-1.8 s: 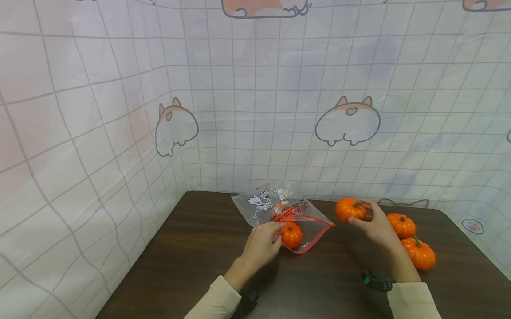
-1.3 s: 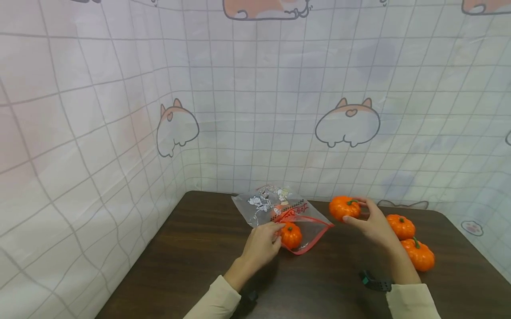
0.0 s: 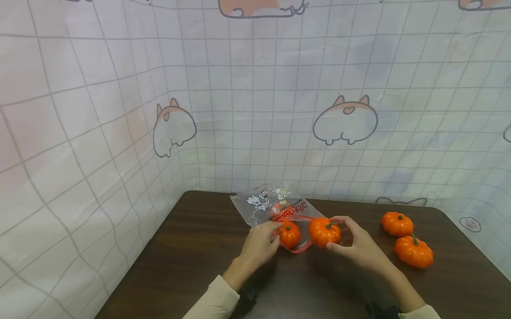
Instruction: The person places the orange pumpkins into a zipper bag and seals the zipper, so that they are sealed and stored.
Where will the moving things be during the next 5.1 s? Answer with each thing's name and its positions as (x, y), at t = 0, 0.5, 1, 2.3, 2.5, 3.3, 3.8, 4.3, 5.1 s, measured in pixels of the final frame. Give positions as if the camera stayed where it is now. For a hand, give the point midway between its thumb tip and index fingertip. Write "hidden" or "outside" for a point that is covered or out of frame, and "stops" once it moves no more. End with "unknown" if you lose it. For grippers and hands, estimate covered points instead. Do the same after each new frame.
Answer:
small orange pumpkin: (289, 235) (289, 235) (289, 235) (278, 219) (277, 217) (275, 214) stops
small orange pumpkin: (325, 232) (313, 244) (308, 243) (295, 236) (294, 236) (291, 235) stops
right hand: (325, 229) (314, 240) (308, 238) (295, 232) (294, 233) (290, 230) (289, 230) (290, 231) (304, 234)

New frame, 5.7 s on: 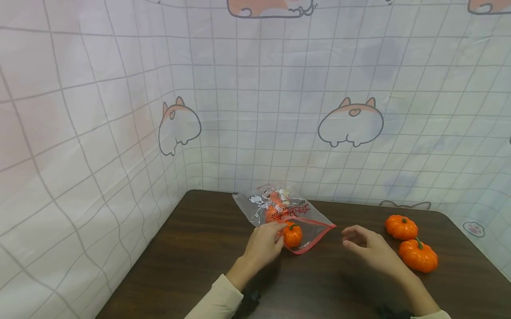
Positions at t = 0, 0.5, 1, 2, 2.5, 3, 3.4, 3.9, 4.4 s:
small orange pumpkin: (418, 256) (418, 256) (418, 256) (418, 255) (418, 256) (418, 256) (411, 248) (387, 237) (358, 238)
right hand: (337, 234) (374, 230) (408, 231) (414, 243) (412, 243) (412, 244) (405, 238) (381, 230) (353, 231)

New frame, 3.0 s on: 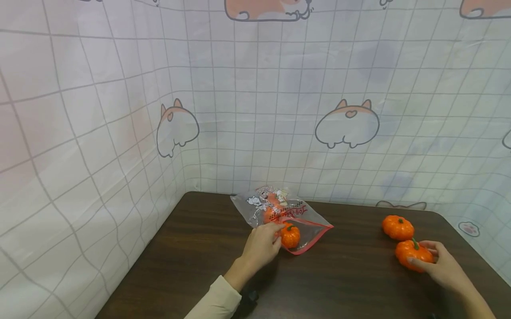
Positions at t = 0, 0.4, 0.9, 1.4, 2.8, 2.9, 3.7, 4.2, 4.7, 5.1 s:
small orange pumpkin: (414, 255) (407, 248) (383, 237) (355, 238) (320, 243) (319, 243) (312, 240) (309, 238) (311, 236) (305, 235)
right hand: (408, 244) (401, 237) (377, 230) (350, 231) (315, 236) (314, 235) (308, 234) (307, 234) (310, 233) (306, 232)

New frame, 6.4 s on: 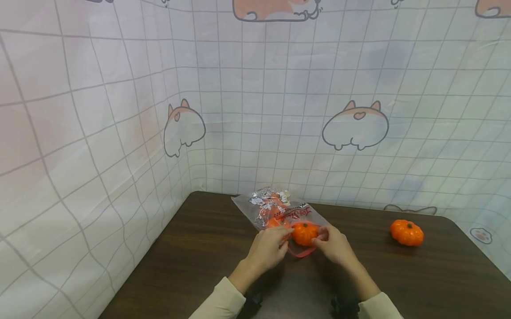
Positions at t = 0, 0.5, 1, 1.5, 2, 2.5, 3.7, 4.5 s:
right hand: (312, 235) (308, 237) (307, 235) (311, 234) (336, 221) (374, 215) (411, 231) (405, 227)

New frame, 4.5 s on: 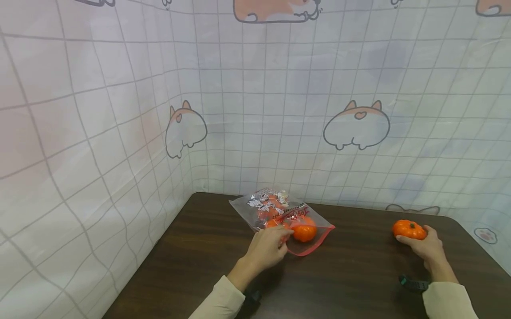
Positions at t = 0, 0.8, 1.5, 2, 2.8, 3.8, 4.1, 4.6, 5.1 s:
small orange pumpkin: (409, 231) (410, 233) (413, 237) (414, 239) (402, 237) (367, 223) (352, 224) (338, 231) (330, 239)
right hand: (407, 227) (407, 227) (409, 230) (410, 233) (399, 232) (364, 221) (350, 222) (335, 228) (328, 236)

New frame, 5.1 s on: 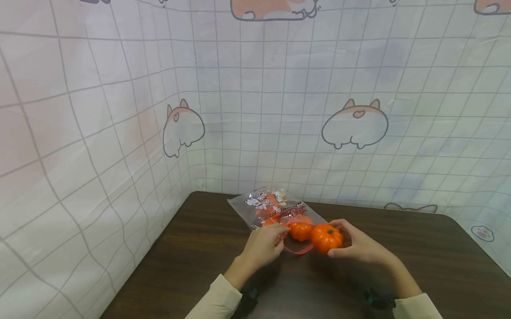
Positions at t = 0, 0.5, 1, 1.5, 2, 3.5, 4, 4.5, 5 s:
small orange pumpkin: (300, 228) (300, 228) (300, 228) (300, 228) (298, 222) (293, 216) (293, 214) (292, 213) (289, 212)
small orange pumpkin: (327, 238) (322, 243) (319, 245) (315, 246) (315, 242) (308, 237) (306, 234) (303, 232) (300, 229)
right hand: (325, 235) (320, 237) (317, 239) (313, 241) (313, 238) (311, 234) (311, 234) (309, 238) (306, 236)

